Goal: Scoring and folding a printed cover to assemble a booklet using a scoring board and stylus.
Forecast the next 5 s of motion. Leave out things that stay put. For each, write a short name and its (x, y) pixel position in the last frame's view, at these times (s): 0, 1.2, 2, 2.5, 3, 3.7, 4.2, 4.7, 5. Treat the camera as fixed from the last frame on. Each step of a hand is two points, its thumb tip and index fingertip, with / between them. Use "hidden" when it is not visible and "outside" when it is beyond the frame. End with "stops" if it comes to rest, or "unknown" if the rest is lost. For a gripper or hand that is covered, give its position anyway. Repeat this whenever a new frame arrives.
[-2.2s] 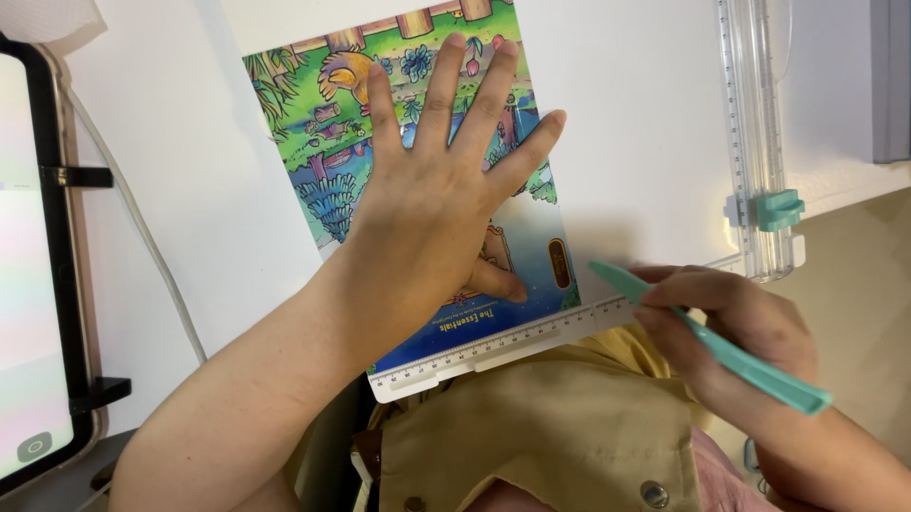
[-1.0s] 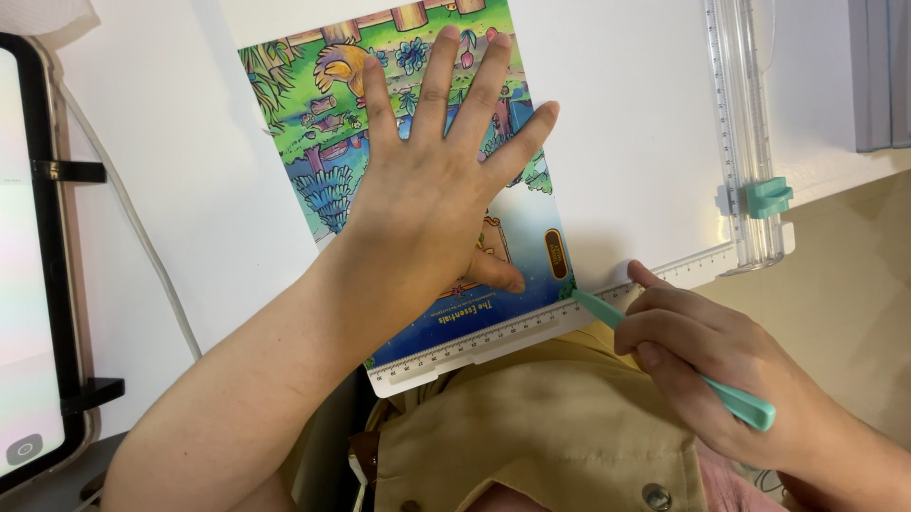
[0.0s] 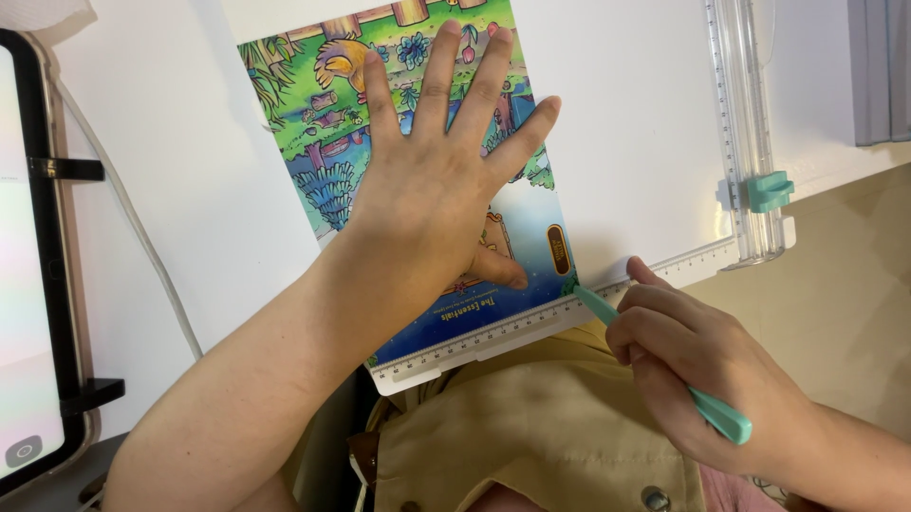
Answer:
teal scoring stylus: (660, 363) (638, 340) (628, 290) (621, 244) (608, 202) (584, 95) (588, 32) (596, 7) (696, 141)
left hand: (526, 291)/(556, 102) (518, 289)/(553, 104) (489, 239)/(549, 99) (520, 285)/(548, 98) (519, 287)/(508, 66) (521, 289)/(509, 69) (524, 291)/(519, 86) (509, 293)/(529, 90) (516, 290)/(537, 83)
right hand: (651, 341)/(627, 364) (635, 322)/(607, 335) (628, 274)/(595, 286) (621, 226)/(588, 247) (604, 178)/(574, 208) (564, 75)/(545, 109) (555, 1)/(552, 54) outside/(546, 31) (648, 112)/(596, 84)

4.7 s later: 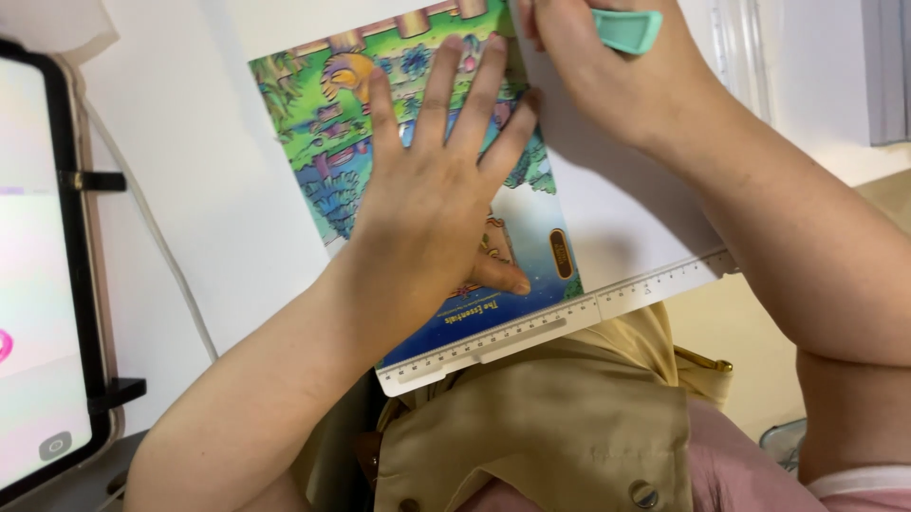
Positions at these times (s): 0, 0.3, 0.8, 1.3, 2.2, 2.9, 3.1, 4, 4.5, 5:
teal scoring stylus: (591, 17) (688, 149) (693, 298) (710, 299) (685, 336) (671, 348) (672, 348) (637, 373) (631, 346) (623, 304)
left hand: (513, 296)/(529, 97) (520, 293)/(536, 91) (520, 292)/(567, 111) (516, 290)/(574, 134) (510, 288)/(583, 156) (512, 288)/(579, 160) stops
right hand: outside/(542, 42) (640, 121)/(590, 94) (661, 286)/(630, 271) (687, 275)/(647, 271) (657, 305)/(620, 299) (636, 313)/(609, 306) (641, 312)/(612, 311) (611, 342)/(610, 343) (609, 304)/(595, 296) (602, 257)/(580, 250)

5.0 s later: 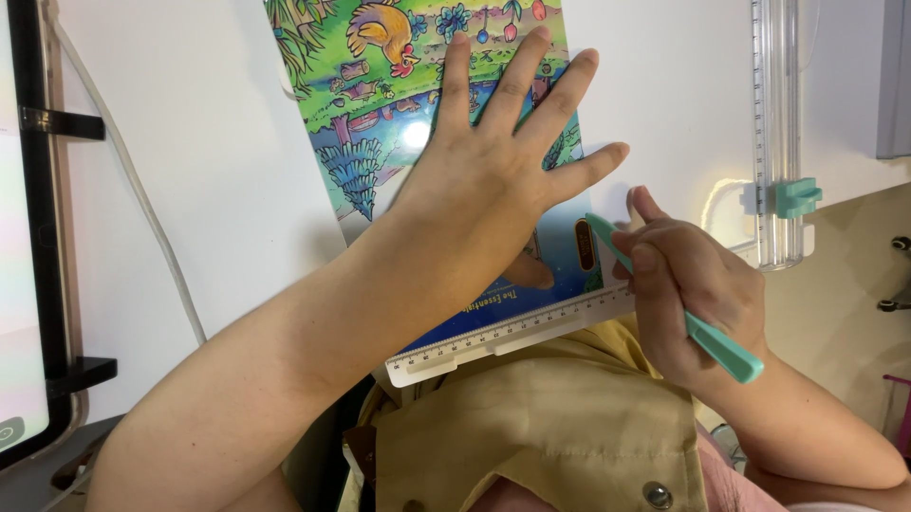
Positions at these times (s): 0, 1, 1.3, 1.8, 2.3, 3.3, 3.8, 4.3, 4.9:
teal scoring stylus: (670, 302) (670, 170) (672, 121) (660, 17) outside (729, 317) (734, 316) (725, 307) (727, 305)
left hand: (551, 287)/(625, 147) (548, 286)/(576, 65) (549, 292)/(552, 47) (545, 292)/(561, 58) (541, 291)/(575, 77) (545, 285)/(631, 132) stops
right hand: (653, 252)/(623, 244) (638, 102)/(613, 133) (632, 50)/(614, 91) outside/(592, 14) outside (683, 290)/(671, 285) (680, 293)/(669, 295) (676, 277)/(662, 297) (674, 274)/(663, 292)

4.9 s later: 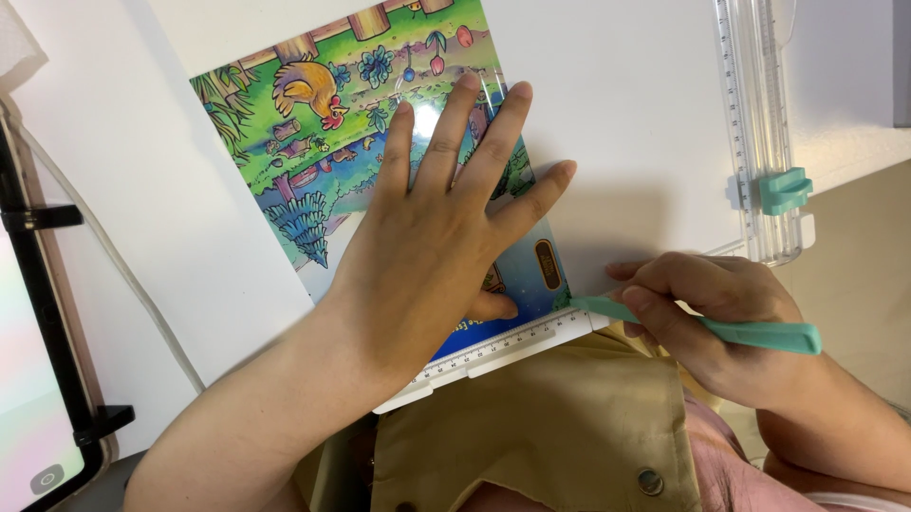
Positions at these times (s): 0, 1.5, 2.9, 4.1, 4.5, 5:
teal scoring stylus: (695, 326) (685, 365) (696, 351) (672, 375) (702, 358) (675, 380)
right hand: (639, 295)/(632, 311) (640, 320)/(627, 319) (659, 338)/(611, 329) (638, 340)/(608, 343) (667, 325)/(634, 350) (639, 337)/(615, 356)

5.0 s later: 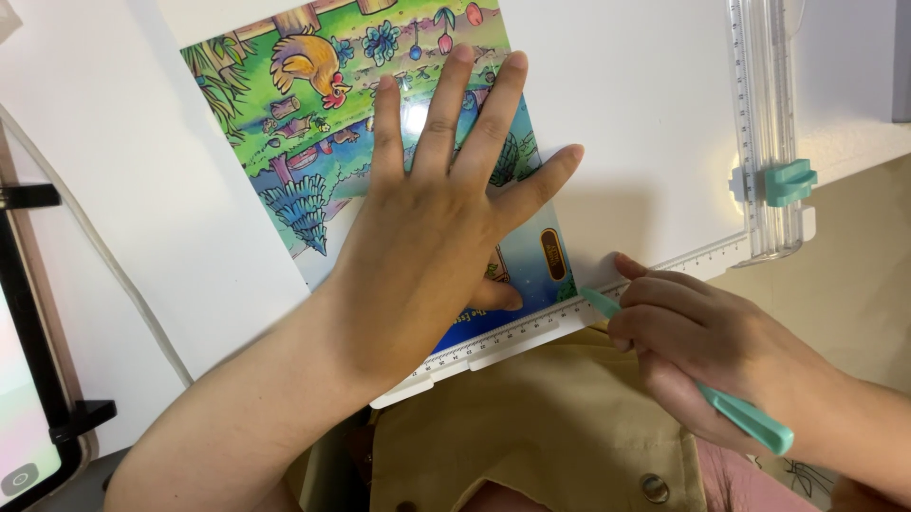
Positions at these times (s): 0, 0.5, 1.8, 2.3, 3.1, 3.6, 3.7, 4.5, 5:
teal scoring stylus: (685, 373) (683, 373) (669, 297) (655, 229) (632, 111) (745, 282) (737, 319) (703, 349) (687, 372)
left hand: (515, 305)/(582, 146) (513, 307)/(581, 145) (517, 302)/(511, 80) (510, 313)/(511, 82) (512, 311)/(512, 87) (514, 308)/(554, 115) (516, 306)/(558, 114) stops
right hand: (649, 329)/(622, 348) (652, 329)/(622, 346) (637, 257)/(604, 270) (622, 190)/(590, 217) (590, 83)/(559, 114) (665, 261)/(665, 242) (665, 298)/(669, 271) (646, 333)/(639, 318) (631, 338)/(628, 319)

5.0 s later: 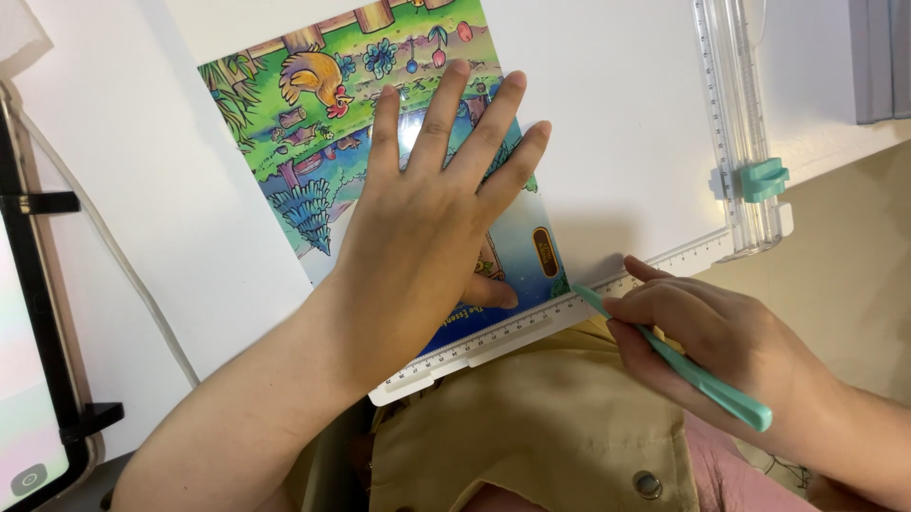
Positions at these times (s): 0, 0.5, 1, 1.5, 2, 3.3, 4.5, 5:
teal scoring stylus: (670, 357) (656, 350) (639, 295) (624, 227) (610, 164) outside (694, 284) (676, 305)
left hand: (511, 302)/(542, 128) (516, 304)/(546, 128) (512, 319)/(544, 135) (509, 313)/(506, 108) (509, 312)/(502, 112) (513, 319)/(520, 124) (518, 313)/(535, 115) (515, 315)/(529, 115)
right hand: (618, 328)/(614, 309) (605, 311)/(617, 312) (591, 264)/(591, 249) (575, 203)/(575, 180) (553, 136)/(552, 126) outside (667, 291)/(627, 228) (620, 305)/(595, 284)

